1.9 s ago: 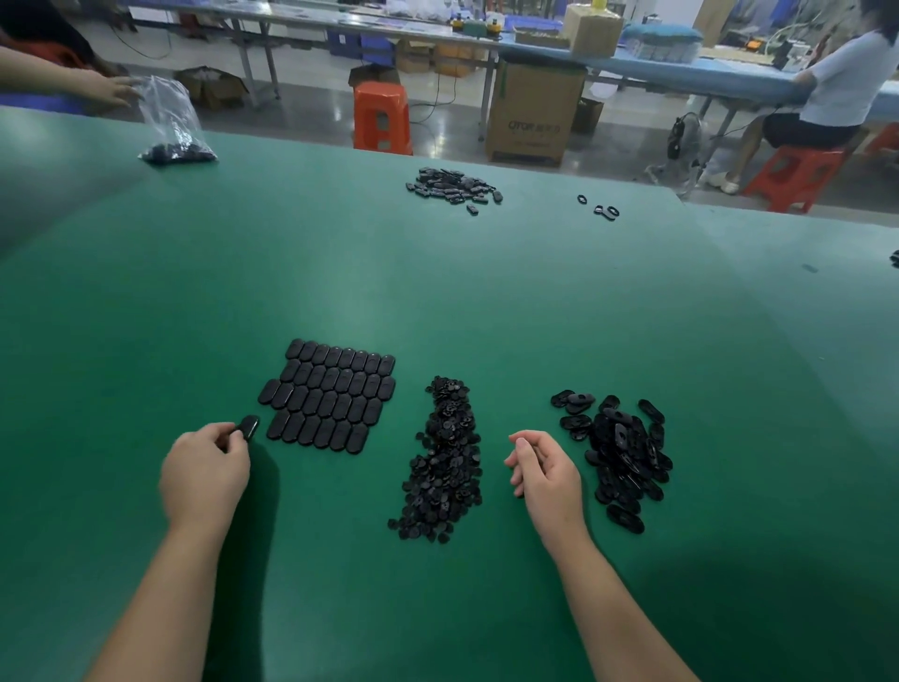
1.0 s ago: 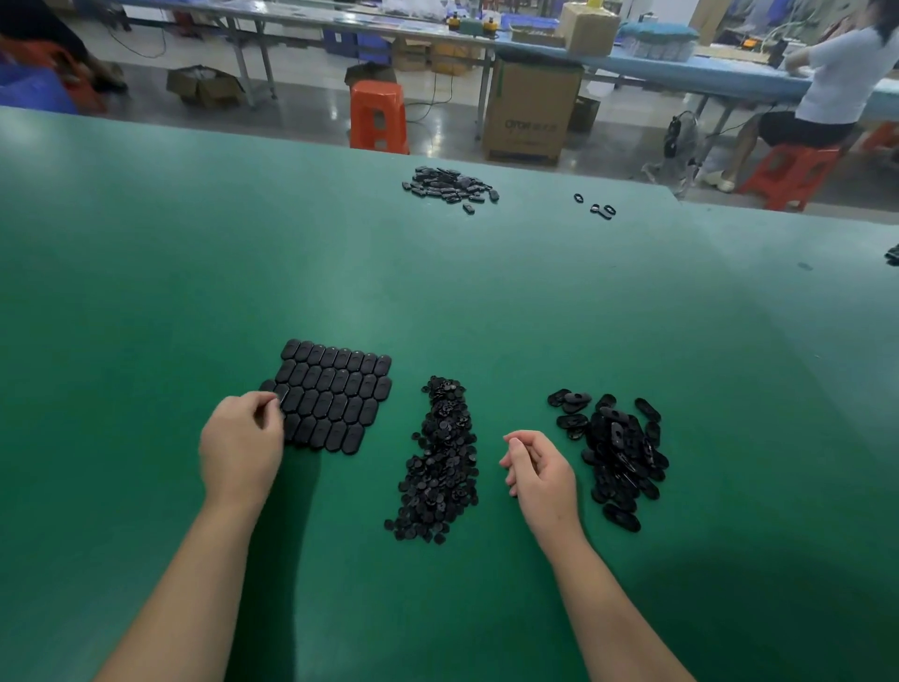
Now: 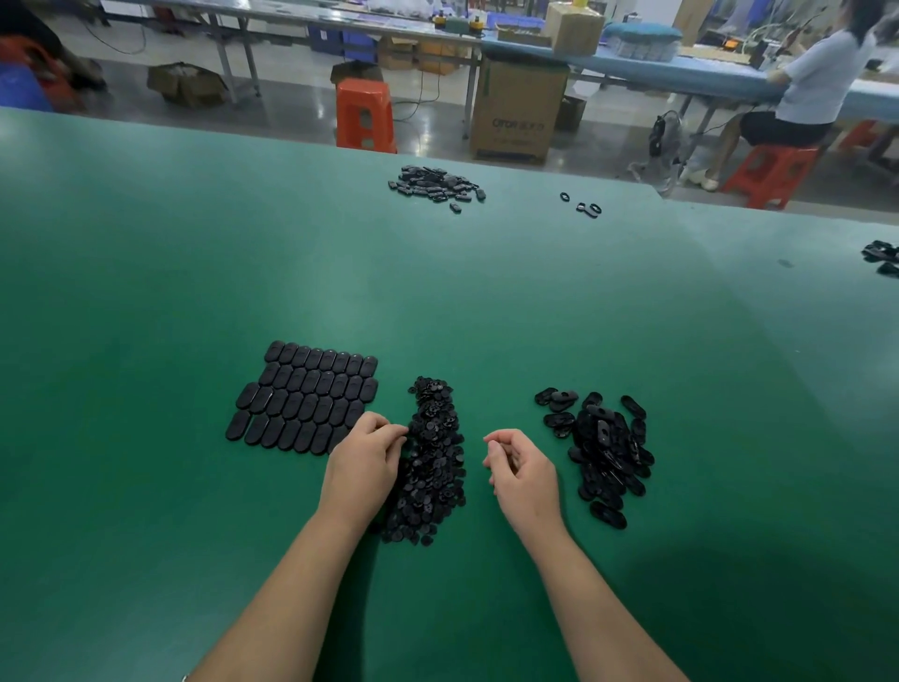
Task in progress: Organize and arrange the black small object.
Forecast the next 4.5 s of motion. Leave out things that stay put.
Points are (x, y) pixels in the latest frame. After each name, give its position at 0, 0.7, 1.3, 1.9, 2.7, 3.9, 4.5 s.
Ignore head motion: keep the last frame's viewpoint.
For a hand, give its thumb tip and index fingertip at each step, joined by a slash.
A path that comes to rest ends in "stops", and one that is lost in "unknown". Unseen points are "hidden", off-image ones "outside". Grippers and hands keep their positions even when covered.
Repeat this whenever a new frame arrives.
black oval plastic piece: (559, 419) (559, 411) (558, 405) (488, 439) (484, 438) stops
left hand: (398, 437)/(401, 430) (397, 440)/(399, 440) (397, 437)/(400, 424) (392, 435)/(397, 425) (417, 437)/(425, 429) (471, 430)/(477, 405) (479, 430)/(466, 430)
right hand: (492, 446)/(483, 450) (531, 422)/(522, 414) (551, 401)/(546, 399) (502, 437)/(495, 430) (493, 441)/(489, 435) stops

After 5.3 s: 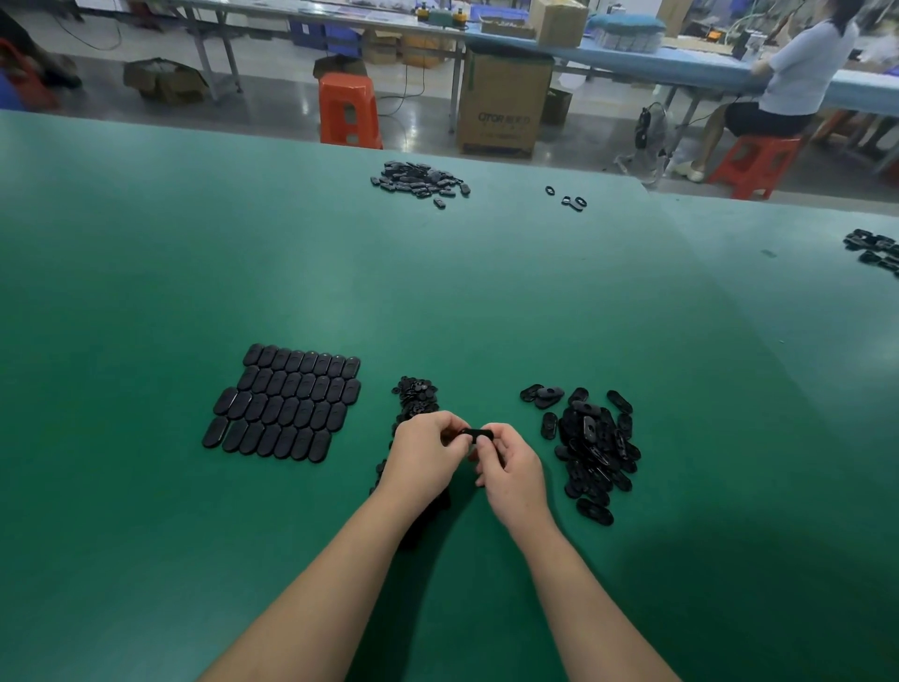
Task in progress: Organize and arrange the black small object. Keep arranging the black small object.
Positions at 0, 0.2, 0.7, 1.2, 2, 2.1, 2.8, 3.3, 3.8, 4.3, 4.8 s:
black oval plastic piece: (476, 435) (476, 435) (480, 434) (479, 436) (180, 433) (185, 433) (203, 428) (207, 421) hidden hidden hidden
left hand: (465, 437)/(469, 436) (464, 437)/(467, 439) (470, 433)/(468, 438) (469, 435)/(473, 415) (173, 440)/(170, 437) (169, 445)/(174, 429) (182, 448)/(194, 432) (198, 428)/(192, 409) (208, 415)/(219, 397) (204, 414)/(217, 399) (187, 417)/(197, 397)

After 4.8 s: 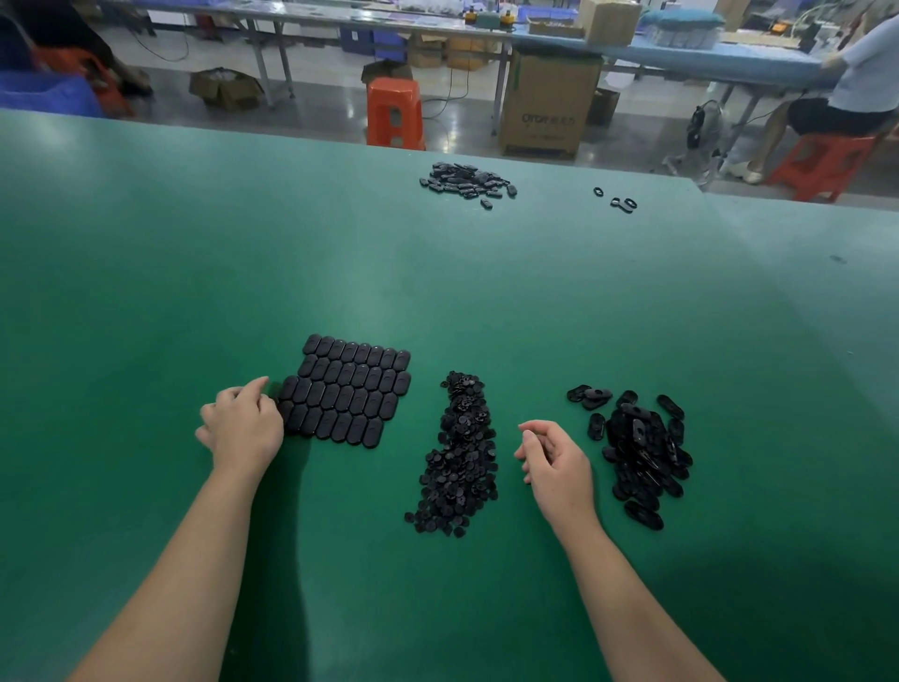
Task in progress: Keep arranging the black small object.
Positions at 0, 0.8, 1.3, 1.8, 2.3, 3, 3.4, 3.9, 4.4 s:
black oval plastic piece: (597, 426) (597, 426) (597, 426) (597, 426) (597, 426) (569, 425) (553, 424) (548, 435) (543, 430)
left hand: (254, 399)/(262, 381) (261, 406)/(256, 399) (265, 404)/(262, 403) (378, 407)/(383, 391) (428, 437)/(432, 427) (437, 436)/(439, 433) (433, 438)/(435, 434) (433, 439)/(432, 441) (440, 433)/(438, 434)
right hand: (526, 436)/(516, 434) (526, 436)/(517, 435) (525, 435)/(515, 435) (525, 437)/(516, 435) (525, 438)/(516, 436) (596, 421)/(603, 430) (553, 431)/(549, 425) (547, 435)/(546, 422) (541, 440)/(540, 425)

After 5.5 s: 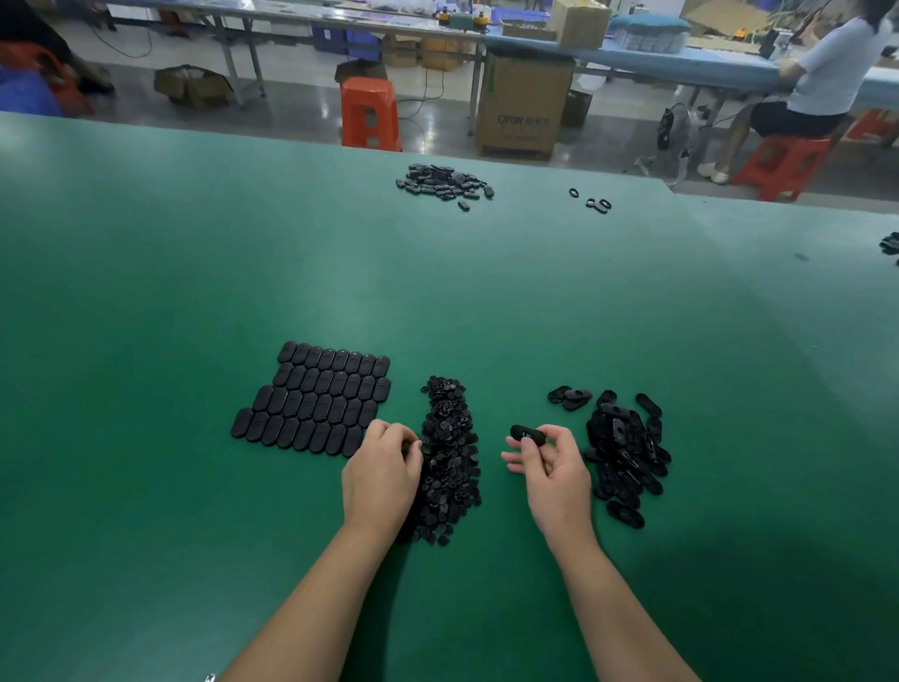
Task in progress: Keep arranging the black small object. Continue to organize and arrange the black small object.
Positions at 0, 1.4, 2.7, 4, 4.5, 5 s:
left hand: (413, 439)/(411, 446) (412, 439)/(410, 418) (403, 433)/(408, 434) (513, 437)/(522, 436) stops

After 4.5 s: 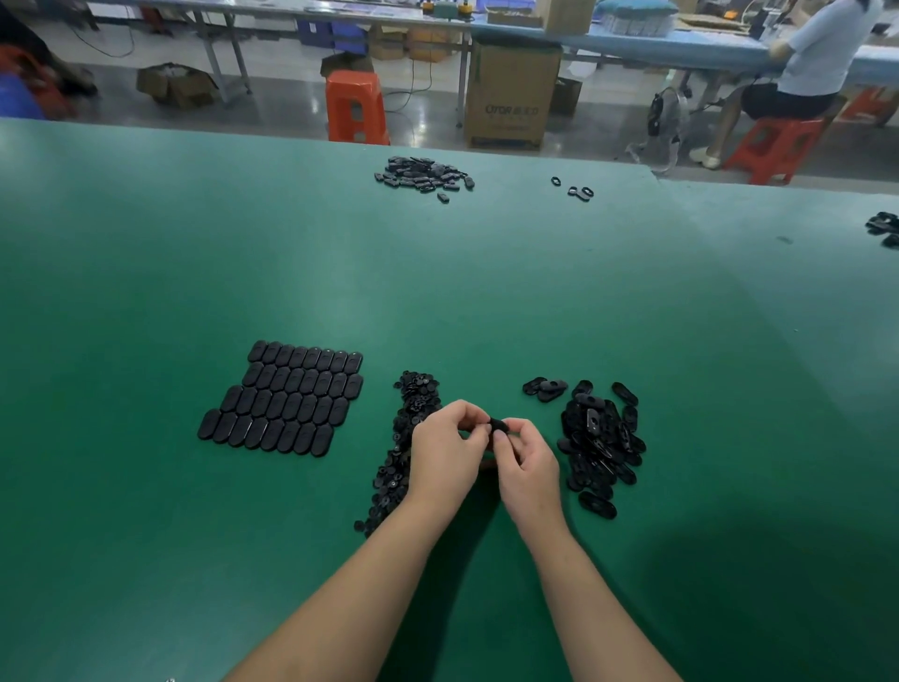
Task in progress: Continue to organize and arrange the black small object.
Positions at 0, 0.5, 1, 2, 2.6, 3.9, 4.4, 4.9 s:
black oval plastic piece: (497, 427) (491, 425) (496, 429) (499, 429) (367, 369) (354, 362) stops
left hand: (481, 426)/(489, 424) (486, 429)/(486, 425) (483, 427)/(492, 424) (485, 429)/(493, 417) (369, 373)/(354, 370) (397, 415)/(396, 409) (405, 421)/(402, 423) (403, 425)/(399, 431)
right hand: (497, 435)/(492, 433) (499, 429)/(487, 430) (498, 434)/(490, 431) (498, 430)/(494, 430) (499, 429)/(488, 421) (491, 435)/(482, 432) (506, 406)/(499, 398) (549, 395)/(530, 384)

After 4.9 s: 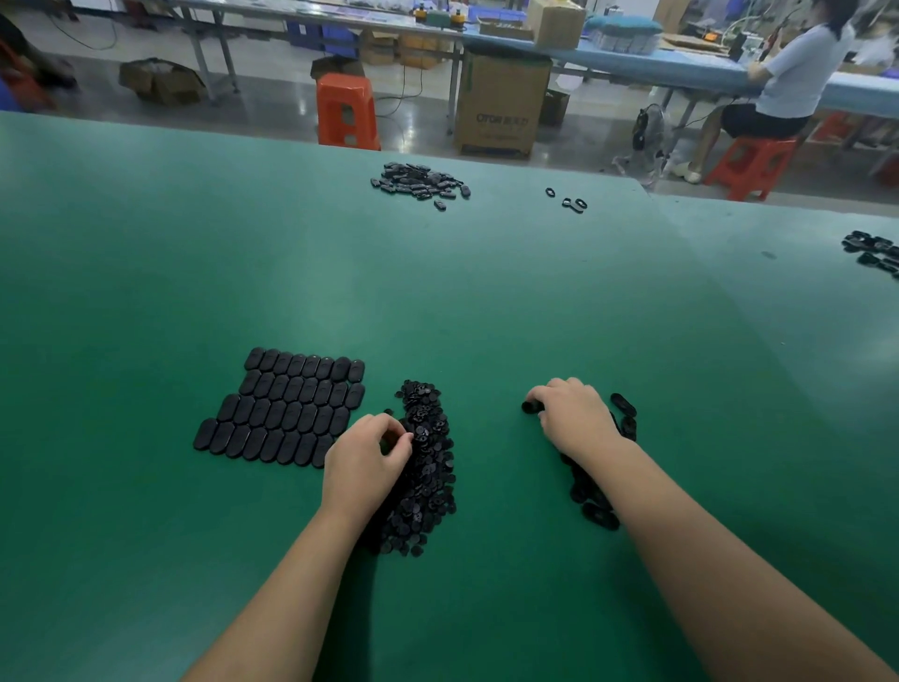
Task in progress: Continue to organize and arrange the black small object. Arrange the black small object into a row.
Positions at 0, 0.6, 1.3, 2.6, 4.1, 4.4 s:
black oval plastic piece: (534, 405) (530, 410) (495, 433) stops
left hand: (406, 436)/(402, 442) (404, 435)/(404, 432) (392, 430)/(398, 424) (395, 425)/(402, 424) (481, 425)/(482, 425) (486, 434)/(482, 433)
right hand: (550, 406)/(530, 394) (533, 408)/(530, 406) (494, 437)/(494, 431) (488, 442)/(489, 424) (495, 439)/(482, 427) (497, 438)/(481, 429)

